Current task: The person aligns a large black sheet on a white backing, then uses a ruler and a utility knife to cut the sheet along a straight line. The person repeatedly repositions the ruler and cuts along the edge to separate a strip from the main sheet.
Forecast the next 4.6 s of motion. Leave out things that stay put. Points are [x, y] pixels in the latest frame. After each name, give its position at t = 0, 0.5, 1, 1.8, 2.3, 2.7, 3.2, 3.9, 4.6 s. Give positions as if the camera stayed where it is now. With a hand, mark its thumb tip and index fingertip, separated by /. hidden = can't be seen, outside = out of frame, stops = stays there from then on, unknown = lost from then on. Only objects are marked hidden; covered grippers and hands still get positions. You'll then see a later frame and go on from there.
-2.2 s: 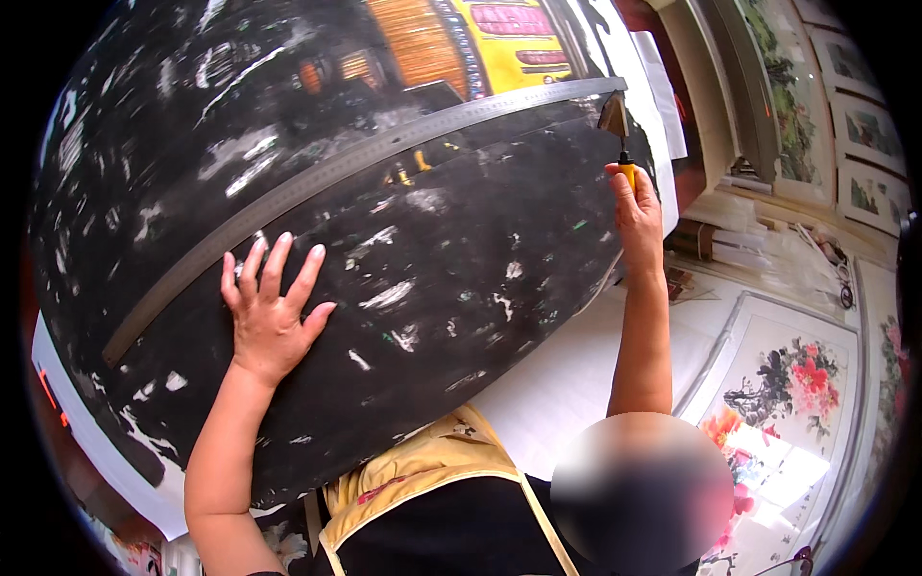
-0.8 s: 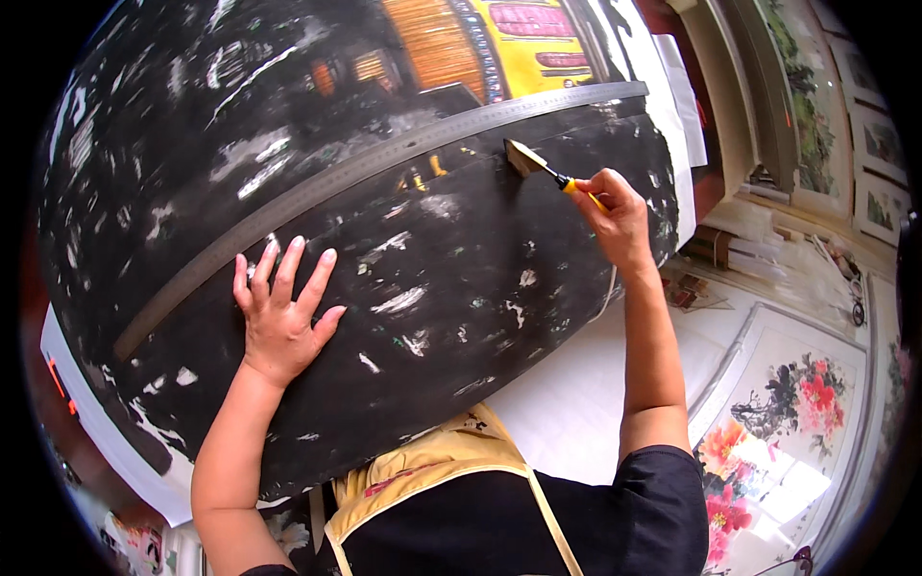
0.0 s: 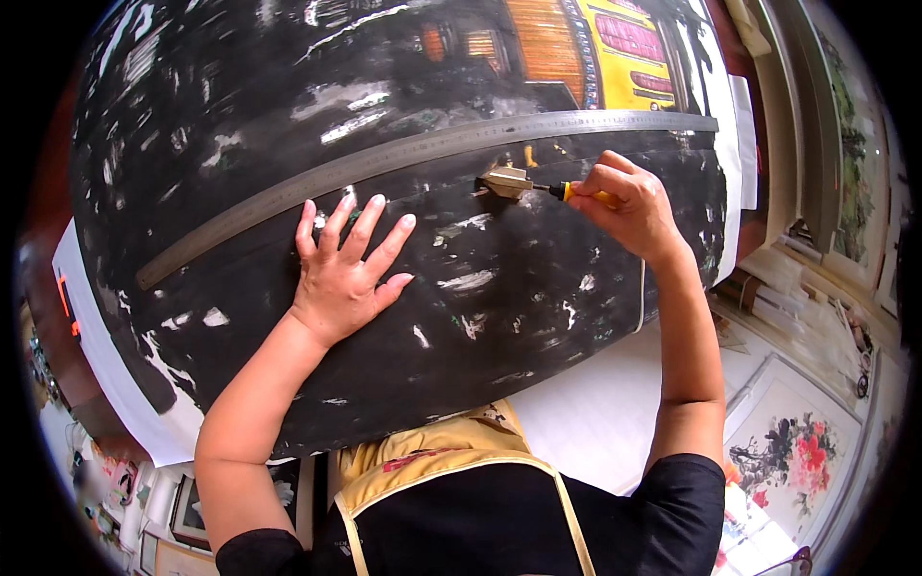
small yellow-handled tacking iron: [547, 189] [485, 202] [421, 177] [486, 165] [486, 165] [466, 172] [487, 163] [498, 160] [505, 157]
black-painted paper strip: [454, 295] [454, 295] [454, 295] [303, 333] [300, 334] [300, 344] [325, 326] stops
left hand: [400, 277]/[411, 225] [406, 276]/[405, 218] [384, 292]/[380, 243] [147, 331]/[131, 324] [146, 341]/[128, 323] [136, 344]/[117, 315] [207, 371]/[182, 322] [148, 349]/[136, 340] [141, 346]/[120, 340]
right hand: [577, 200]/[589, 195] [516, 213]/[527, 204] [425, 204]/[407, 207] [479, 199]/[473, 191] [479, 200]/[475, 190] [468, 202]/[458, 194] [481, 198]/[474, 186] [481, 194]/[496, 165] [487, 193]/[501, 172]

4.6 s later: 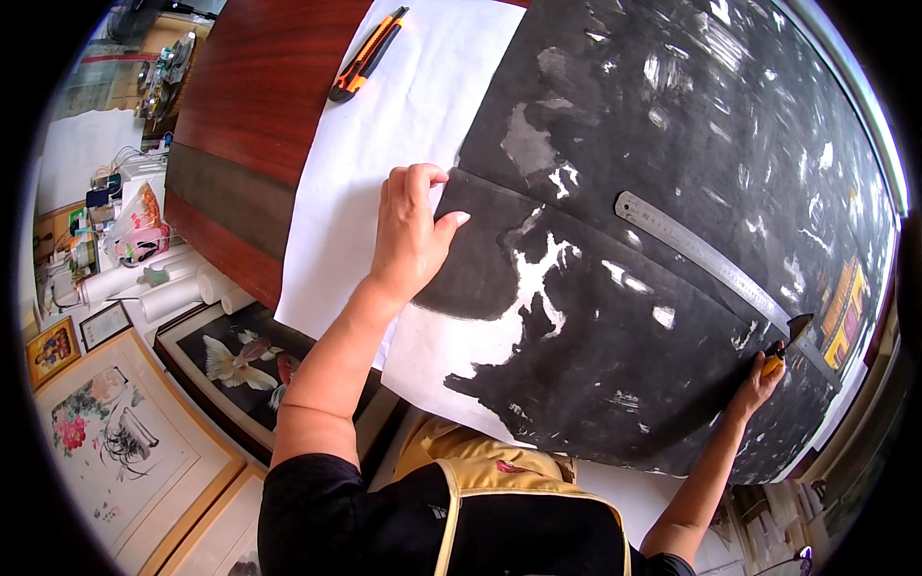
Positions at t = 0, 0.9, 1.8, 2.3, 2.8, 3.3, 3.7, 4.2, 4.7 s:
small yellow-handled tacking iron: [782, 346] [781, 345] [782, 344] [781, 343] [781, 344] [781, 343] [803, 375] [777, 380] [767, 355]
left hand: [458, 214]/[446, 180] [465, 216]/[454, 183] [443, 202]/[431, 190] [445, 199]/[440, 185] [452, 202]/[454, 189] [453, 208]/[461, 185] [443, 201]/[458, 173] [432, 194]/[449, 166] [435, 195]/[453, 168]
right hand: [762, 355]/[773, 349] [761, 353]/[775, 345] [760, 354]/[773, 346] [763, 351]/[767, 354] [764, 352]/[768, 353] [759, 353]/[774, 344] [782, 379]/[791, 376] [776, 399]/[780, 398] [772, 372]/[780, 372]

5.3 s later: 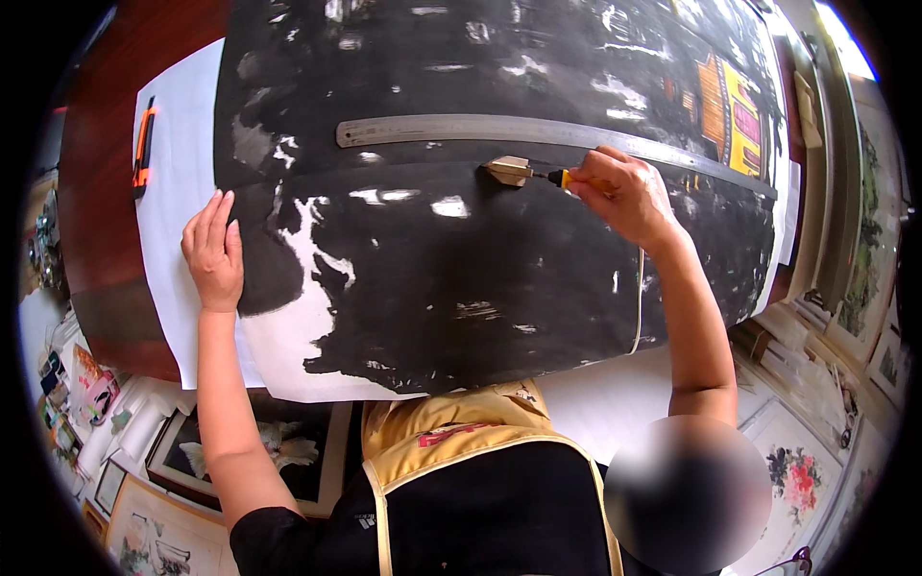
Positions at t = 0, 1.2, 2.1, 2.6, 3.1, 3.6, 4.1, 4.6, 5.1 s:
small yellow-handled tacking iron: [550, 176] [313, 180] [248, 186] [290, 186] [268, 183] [310, 185] [268, 184] [344, 175] [361, 174]
left hand: [230, 224]/[230, 195] [247, 226]/[238, 192] [256, 229]/[224, 224] [254, 227]/[224, 223] [251, 228]/[224, 212] [248, 228]/[230, 194] [242, 226]/[223, 200] [241, 229]/[240, 194] [240, 228]/[240, 192]
right hand: [574, 188]/[584, 180] [333, 180]/[343, 171] [262, 187]/[270, 176] [308, 190]/[316, 184] [284, 185]/[294, 177] [326, 188]/[338, 180] [282, 186]/[295, 176] [360, 181]/[373, 173] [379, 181]/[392, 173]

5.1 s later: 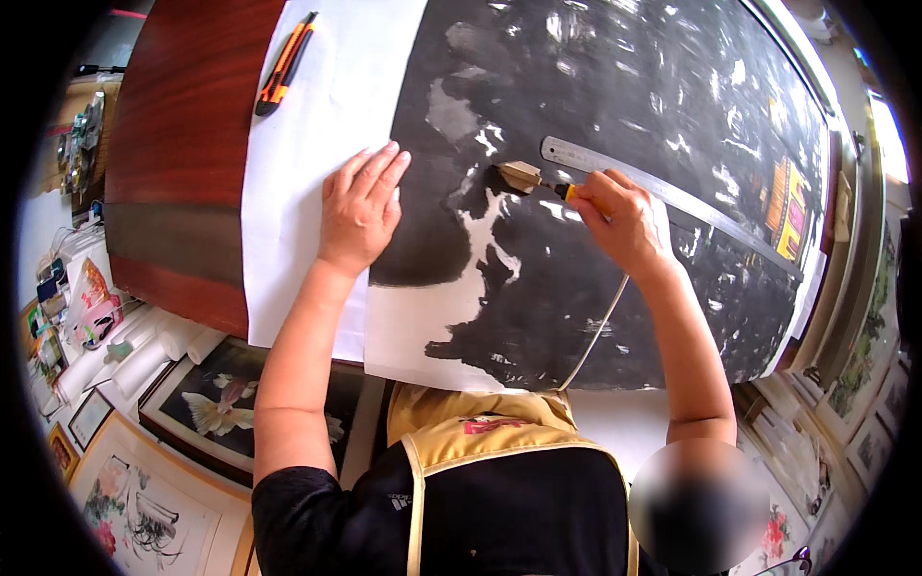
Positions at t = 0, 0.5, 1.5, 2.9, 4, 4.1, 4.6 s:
small yellow-handled tacking iron: [558, 189] [606, 207] [638, 219] [656, 227] [681, 228] [701, 239] [668, 223]
left hand: [389, 192]/[405, 156] [397, 192]/[408, 153] [470, 208]/[480, 162] [497, 234]/[485, 181] [557, 228]/[572, 193] [556, 227]/[571, 191] unknown
right hand: [575, 200]/[586, 198] [625, 222]/[634, 220] [651, 235]/[659, 231] [667, 238]/[676, 235] [693, 239]/[700, 235] [709, 249]/[715, 246] [682, 234]/[691, 229]

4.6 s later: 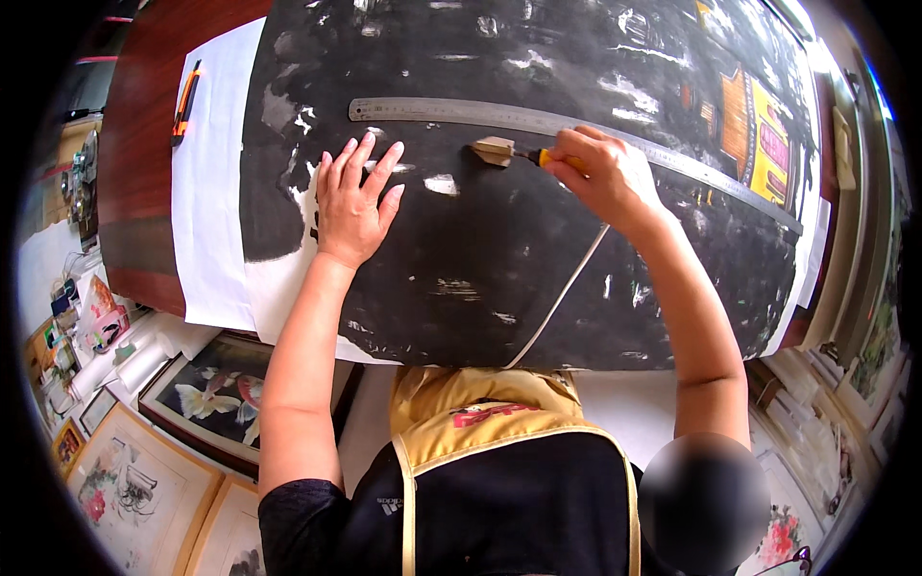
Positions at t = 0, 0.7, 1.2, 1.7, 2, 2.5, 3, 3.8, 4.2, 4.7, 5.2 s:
small yellow-handled tacking iron: [532, 156] [642, 195] [559, 155] [432, 135] [341, 136] [451, 118] [635, 178] [651, 185] [621, 170] [653, 181] [703, 201]
right hand: [556, 165]/[569, 158] [660, 208]/[669, 203] [581, 161]/[590, 155] [455, 138]/[463, 127] [354, 133]/[359, 119] [475, 123]/[487, 111] [653, 187]/[659, 181] [665, 193]/[672, 188] [642, 178]/[646, 171] [673, 189]/[678, 184] [717, 211]/[722, 207]

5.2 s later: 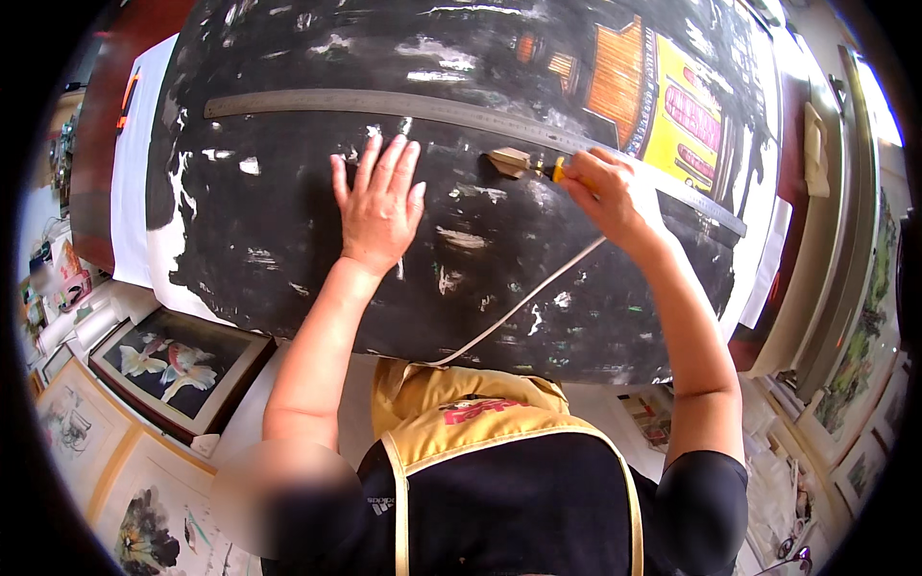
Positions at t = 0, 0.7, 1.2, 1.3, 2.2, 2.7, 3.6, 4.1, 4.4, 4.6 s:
small yellow-handled tacking iron: [546, 170] [571, 177] [611, 195] [599, 186] [674, 238] [615, 193] [677, 226] [663, 218] [641, 208] [685, 235]
left hand: [418, 187]/[415, 145] [432, 190]/[441, 152] [424, 186]/[434, 149] [424, 186]/[434, 148] [567, 225]/[583, 188] [553, 209]/[550, 182] [615, 234]/[626, 200] [608, 227]/[605, 223] [607, 229]/[603, 226] [616, 230]/[615, 211]
right hand: [568, 182]/[577, 177] [598, 191]/[604, 186] [628, 206]/[636, 202] [614, 197]/[621, 192] [677, 250]/[685, 252] [634, 203]/[639, 199] [689, 236]/[693, 233] [674, 229]/[681, 223] [657, 216]/[663, 211] [693, 243]/[700, 241]

